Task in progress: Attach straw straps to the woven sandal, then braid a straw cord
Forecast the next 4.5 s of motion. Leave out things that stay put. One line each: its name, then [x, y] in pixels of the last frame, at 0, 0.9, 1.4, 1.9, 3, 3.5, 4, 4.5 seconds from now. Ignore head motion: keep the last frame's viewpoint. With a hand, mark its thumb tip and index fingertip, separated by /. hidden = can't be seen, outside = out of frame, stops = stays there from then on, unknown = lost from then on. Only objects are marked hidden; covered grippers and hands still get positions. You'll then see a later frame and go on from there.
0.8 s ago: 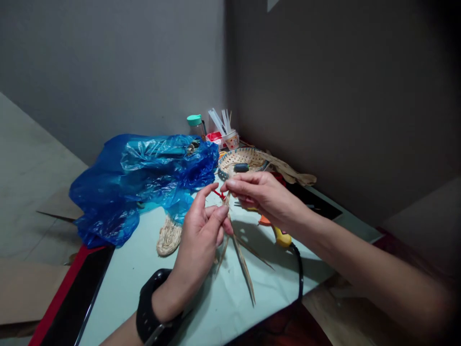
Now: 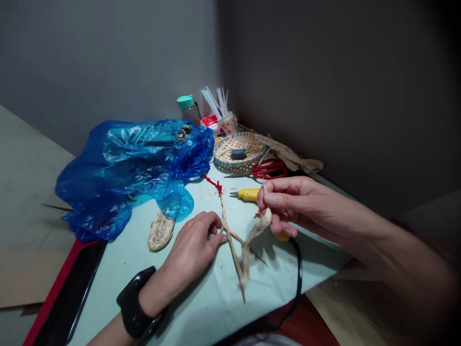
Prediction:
braided straw cord with red tie: [225, 219] [225, 219] [225, 219] [225, 219] [225, 219] [226, 210] [208, 209] [205, 205]
narrow straw strip: [250, 240] [230, 255] [228, 245] [185, 274] [208, 277] [200, 262] [198, 265] [195, 261]
left hand: [227, 233]/[223, 234] [240, 238]/[244, 261] [230, 238]/[232, 270] [204, 223]/[209, 238] [236, 218]/[244, 233] [213, 212]/[213, 218] [222, 222]/[217, 227] [217, 226]/[214, 220]
right hand: [258, 199]/[262, 210] [241, 212]/[239, 219] [265, 228]/[264, 238] unknown

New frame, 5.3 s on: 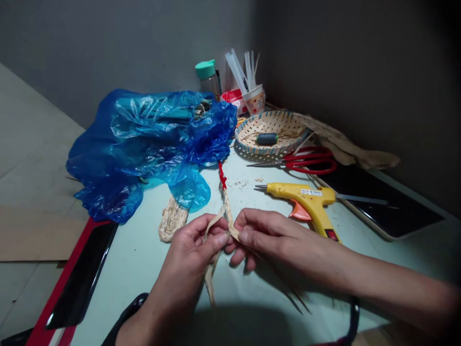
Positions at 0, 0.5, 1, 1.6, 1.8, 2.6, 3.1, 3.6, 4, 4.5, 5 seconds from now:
braided straw cord with red tie: [228, 206] [226, 207] [227, 205] [230, 206] [230, 207] [229, 208] [226, 210] [226, 209] [225, 211] [222, 216] [228, 212]
narrow straw strip: [210, 271] [209, 267] [210, 278] [204, 278] [216, 275] [229, 294] [227, 302] [225, 302] [243, 319] [258, 305] [274, 290]
left hand: [232, 231]/[230, 229] [235, 228]/[229, 227] [234, 230]/[230, 232] [209, 227]/[218, 233] [217, 234]/[231, 234] [239, 240]/[232, 244] [239, 242]/[231, 254] [236, 246]/[235, 256] [235, 249]/[229, 266] [220, 272]/[240, 265] [228, 277]/[241, 256]
right hand: [231, 231]/[236, 243] [232, 239]/[241, 246] [225, 236]/[247, 250] [232, 236]/[242, 255] [234, 238]/[237, 253] [234, 241]/[248, 259] [232, 239]/[249, 258] [234, 240]/[242, 260] [231, 242]/[238, 264] [227, 243]/[241, 268] [232, 238]/[250, 262]

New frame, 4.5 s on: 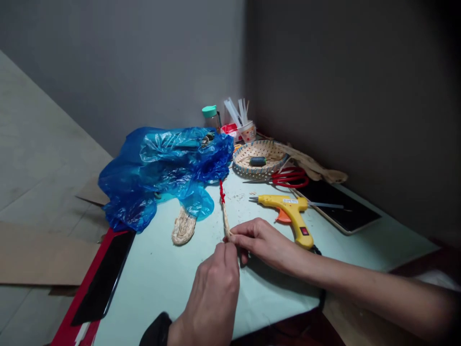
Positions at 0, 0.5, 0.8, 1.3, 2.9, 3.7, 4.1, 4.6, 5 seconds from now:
braided straw cord with red tie: [225, 219] [230, 214] [229, 212] [226, 212] [224, 215] [225, 216] [225, 216] [230, 214] [233, 212]
narrow straw strip: [253, 278] [263, 265] [264, 266] [264, 262] [270, 267] hidden hidden hidden hidden
left hand: [225, 260]/[240, 258] [231, 257]/[240, 243] [243, 234]/[246, 239] [239, 227]/[234, 242] [234, 228]/[237, 238] unknown
right hand: [230, 237]/[241, 256] [233, 231]/[246, 249] [234, 233]/[238, 247] [237, 233]/[238, 234] [227, 240]/[231, 251] [230, 236]/[238, 255] [228, 232]/[230, 251] [237, 237]/[240, 253] [241, 235]/[243, 245]

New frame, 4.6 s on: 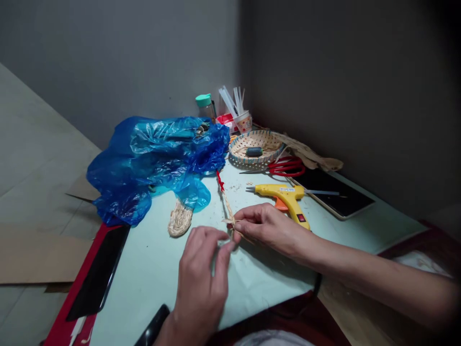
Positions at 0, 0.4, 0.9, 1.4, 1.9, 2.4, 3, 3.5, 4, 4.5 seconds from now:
narrow straw strip: hidden hidden [304, 214] [274, 247] [237, 286] [241, 287] [237, 277] [234, 270] [229, 268] [228, 267]
left hand: [234, 246]/[238, 244] [242, 223]/[241, 231] [236, 229]/[235, 241] [237, 226]/[241, 229] [238, 229]/[232, 219] [241, 234]/[237, 226] [253, 261]/[259, 248] [250, 229]/[254, 228] [249, 223]/[245, 234] [248, 226]/[245, 232]
right hand: [233, 227]/[236, 242] [238, 224]/[240, 234] [248, 230]/[244, 234] [236, 267]/[230, 254] [231, 224]/[229, 229] [236, 231]/[242, 239] [238, 231]/[242, 236] [246, 226]/[246, 234] [250, 229]/[243, 222] [253, 230]/[243, 224]

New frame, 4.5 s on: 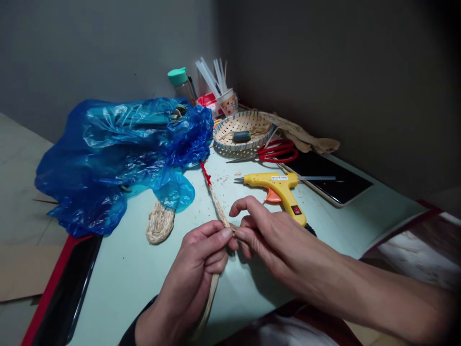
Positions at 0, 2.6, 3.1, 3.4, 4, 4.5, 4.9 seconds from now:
wide straw husk strip: [305, 137] [317, 126] [285, 125] [312, 127] [300, 245] [282, 293] [292, 292]
right hand: [242, 232]/[231, 225] [327, 145]/[318, 152] [268, 129]/[271, 124] [269, 96]/[263, 114] [234, 200]/[230, 217] [231, 233]/[248, 245] [238, 231]/[251, 239]

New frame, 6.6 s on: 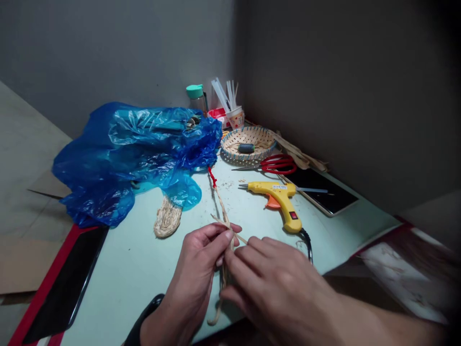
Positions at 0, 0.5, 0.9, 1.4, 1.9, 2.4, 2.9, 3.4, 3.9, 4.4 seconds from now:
narrow straw strip: [220, 293] [217, 290] [214, 244] [211, 289] [203, 296] [208, 298] [200, 304] [238, 291] [274, 279] [277, 289]
wide straw husk strip: [226, 264] [243, 294] [244, 295] [246, 293] [247, 291] [248, 291] [249, 293] [240, 303] [229, 314] [217, 332]
left hand: [237, 230]/[239, 229] [236, 236]/[234, 228] [228, 238]/[216, 217] [223, 240]/[225, 234] [229, 241]/[228, 252] [232, 247]/[232, 241] [222, 239]/[222, 259] [237, 262]/[248, 260] [243, 236]/[246, 245] [242, 237]/[244, 248]
right hand: [232, 275]/[227, 259] [224, 234]/[224, 237] [224, 237]/[231, 249] [228, 237]/[236, 250] [230, 236]/[243, 249] [231, 234]/[246, 247] [228, 237]/[235, 249] [227, 238]/[231, 250] [236, 234]/[237, 247] [248, 246]/[247, 250]

